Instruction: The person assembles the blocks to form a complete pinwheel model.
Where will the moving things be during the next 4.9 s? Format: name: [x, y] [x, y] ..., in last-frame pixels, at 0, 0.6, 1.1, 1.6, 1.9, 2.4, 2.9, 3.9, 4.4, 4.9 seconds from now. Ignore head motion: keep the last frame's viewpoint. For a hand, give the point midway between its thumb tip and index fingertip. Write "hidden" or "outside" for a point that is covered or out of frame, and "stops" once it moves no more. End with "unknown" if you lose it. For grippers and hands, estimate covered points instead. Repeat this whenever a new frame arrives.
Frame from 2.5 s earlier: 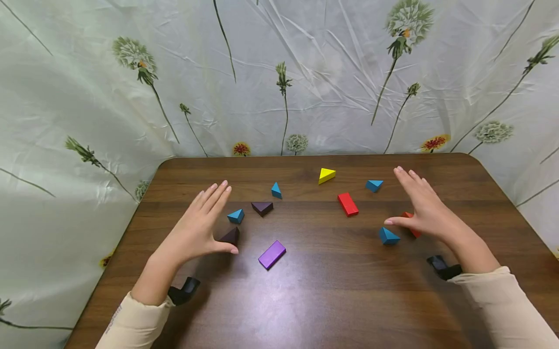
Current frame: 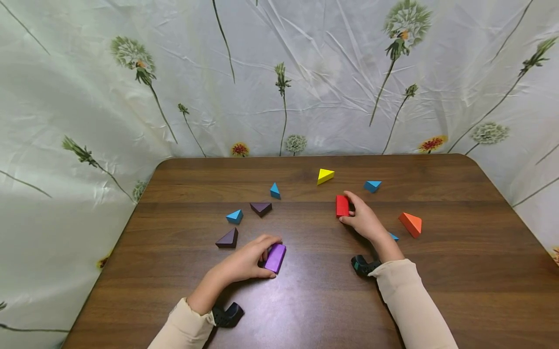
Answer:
purple rectangular block: [275, 258] [281, 254] [298, 255] [303, 257] [304, 257] [306, 253] [307, 253] stops
red rectangular block: [342, 206] [335, 207] [320, 215] [314, 220] [314, 221] [308, 224] stops
left hand: [276, 259] [282, 255] [300, 256] [303, 258] [298, 258] [300, 255] [300, 253] [305, 249] stops
right hand: [341, 206] [333, 207] [317, 214] [310, 221] [312, 221] [306, 224] [304, 227] [304, 229] [303, 229] [305, 219]

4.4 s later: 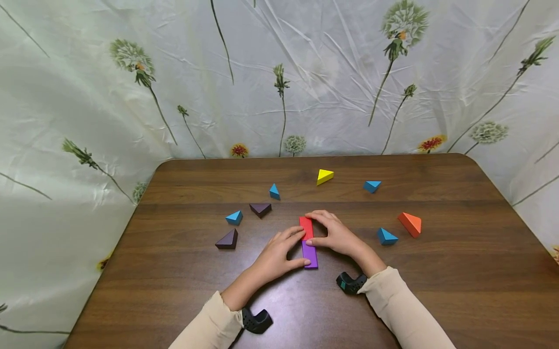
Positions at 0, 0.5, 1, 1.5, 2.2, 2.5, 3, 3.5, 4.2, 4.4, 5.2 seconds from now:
small blue triangular block: [386, 237] [386, 237] [386, 237] [386, 237] [386, 237] [386, 235] [386, 236] [382, 234] [364, 217] [356, 212] [325, 202]
right hand: [303, 229] [304, 219] [325, 210] [363, 220] [381, 234] [382, 236] [382, 236] [380, 236] [361, 220] [351, 214] [320, 202]

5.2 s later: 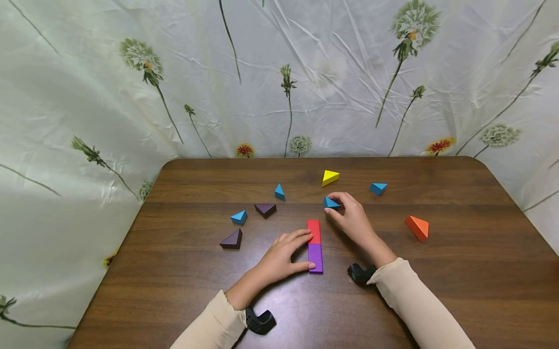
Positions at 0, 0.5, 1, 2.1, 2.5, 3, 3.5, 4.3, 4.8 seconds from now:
small blue triangular block: [331, 204] [323, 207] [320, 208] [311, 210] stops
right hand: [325, 204] [317, 207] [320, 206] [310, 209] [309, 211] [308, 212] [308, 212] [327, 199] [370, 204]

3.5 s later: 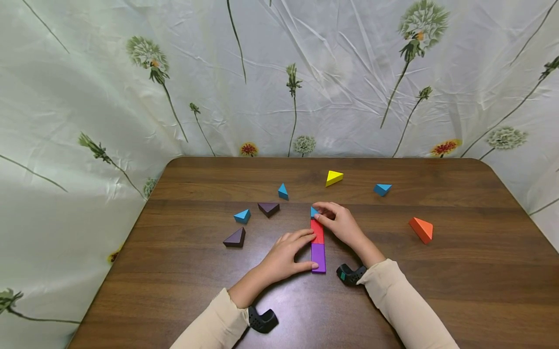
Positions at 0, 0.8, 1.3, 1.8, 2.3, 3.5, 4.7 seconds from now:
orange triangular block: [423, 229] [423, 229] [423, 229] [423, 229] [423, 229] [422, 224] [373, 197]
right hand: [312, 212] [331, 199] [374, 205] [405, 215] [423, 223] [426, 223] [374, 196]

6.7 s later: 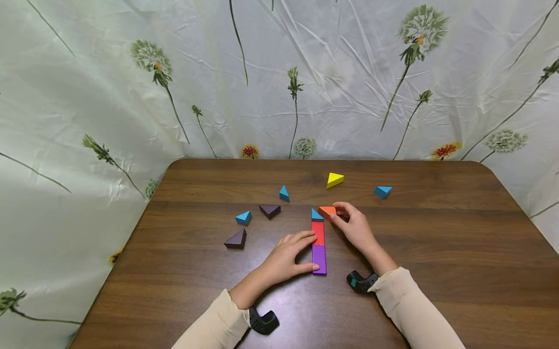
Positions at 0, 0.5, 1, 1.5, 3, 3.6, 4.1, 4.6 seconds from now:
right hand: [330, 211] [325, 211] [325, 211] [324, 212] [362, 182] [381, 185] [386, 187] [386, 188]

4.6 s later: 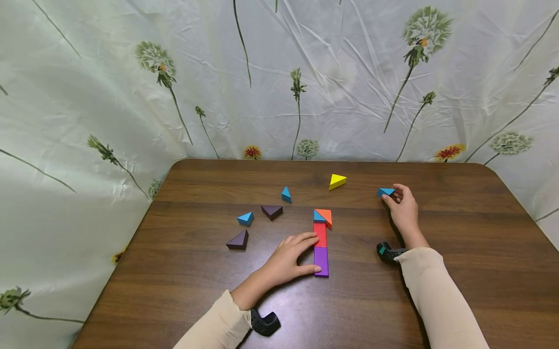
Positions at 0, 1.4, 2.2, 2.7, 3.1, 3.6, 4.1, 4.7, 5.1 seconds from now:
small blue triangular block: [386, 193] [363, 183] [337, 194] [330, 202] [330, 202] [327, 203] [324, 203] stops
right hand: [389, 190] [364, 182] [336, 194] [329, 201] [330, 199] [329, 200] [324, 200] stops

